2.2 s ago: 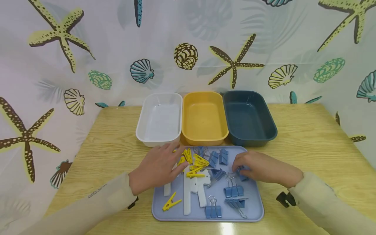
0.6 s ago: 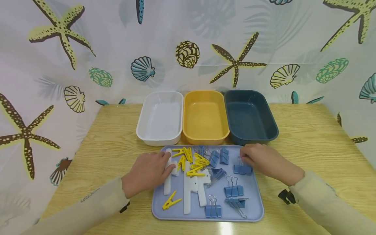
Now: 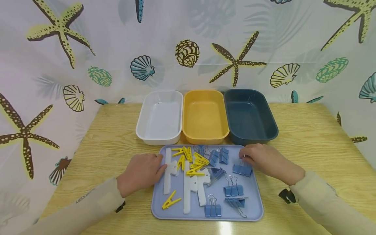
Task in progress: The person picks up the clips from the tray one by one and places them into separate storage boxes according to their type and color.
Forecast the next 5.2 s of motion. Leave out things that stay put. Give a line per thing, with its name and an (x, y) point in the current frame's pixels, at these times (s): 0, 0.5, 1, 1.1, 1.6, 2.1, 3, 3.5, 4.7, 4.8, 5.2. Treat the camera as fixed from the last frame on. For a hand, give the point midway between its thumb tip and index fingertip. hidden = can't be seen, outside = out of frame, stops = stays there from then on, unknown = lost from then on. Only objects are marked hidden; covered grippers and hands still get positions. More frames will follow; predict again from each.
blue binder clip: (242, 170) (241, 169) (240, 169) (240, 168) (240, 167) (240, 166) (240, 164) (239, 162) (240, 155) (241, 154) (241, 152)
right hand: (241, 158) (240, 159) (240, 159) (240, 159) (240, 157) (240, 157) (240, 155) (240, 154) (242, 147) (242, 147) (243, 144)

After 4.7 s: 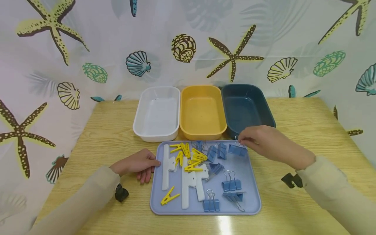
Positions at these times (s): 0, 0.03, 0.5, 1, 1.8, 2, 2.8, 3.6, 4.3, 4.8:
blue binder clip: (237, 150) (238, 150) (239, 147) (238, 143) (240, 138) (241, 137) (243, 134) (245, 131) (246, 128) (247, 125)
right hand: (239, 143) (239, 143) (241, 140) (240, 136) (242, 132) (243, 130) (245, 126) (246, 122) (247, 119) (248, 116)

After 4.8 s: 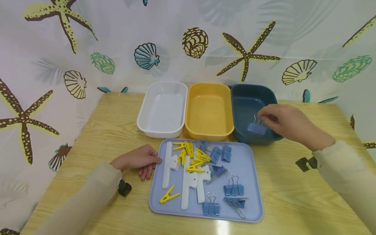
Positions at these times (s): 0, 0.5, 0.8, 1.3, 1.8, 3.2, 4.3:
blue binder clip: (257, 129) (261, 127) (262, 128) (265, 130) (265, 132) stops
right hand: (259, 119) (263, 118) (263, 119) (267, 122) (268, 127) (262, 125) (261, 119)

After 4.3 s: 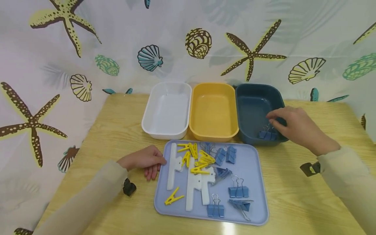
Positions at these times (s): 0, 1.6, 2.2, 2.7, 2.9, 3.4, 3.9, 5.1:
right hand: (266, 120) (254, 142) (241, 154) (236, 164) (236, 166) (236, 171) (235, 175) (235, 179)

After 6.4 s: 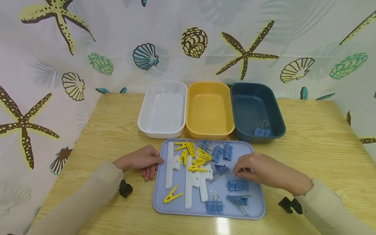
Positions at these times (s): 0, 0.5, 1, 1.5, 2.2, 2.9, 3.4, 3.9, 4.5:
wide blue binder clip: (238, 185) (239, 183) (241, 179) (242, 177) (242, 174) (243, 169) (244, 165) (246, 161) (247, 157)
right hand: (235, 174) (237, 173) (239, 170) (240, 168) (241, 166) (243, 162) (244, 158) (245, 154) (247, 151)

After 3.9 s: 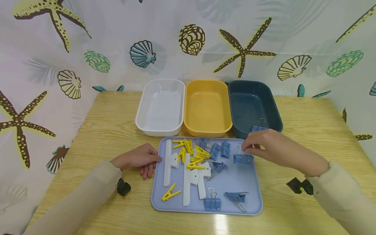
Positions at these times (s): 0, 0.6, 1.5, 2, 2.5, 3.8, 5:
wide blue binder clip: (243, 159) (245, 155) (246, 149) (247, 146) (248, 142) (250, 133) (249, 127)
right hand: (243, 152) (244, 149) (246, 143) (247, 140) (249, 136) (251, 128) (251, 121)

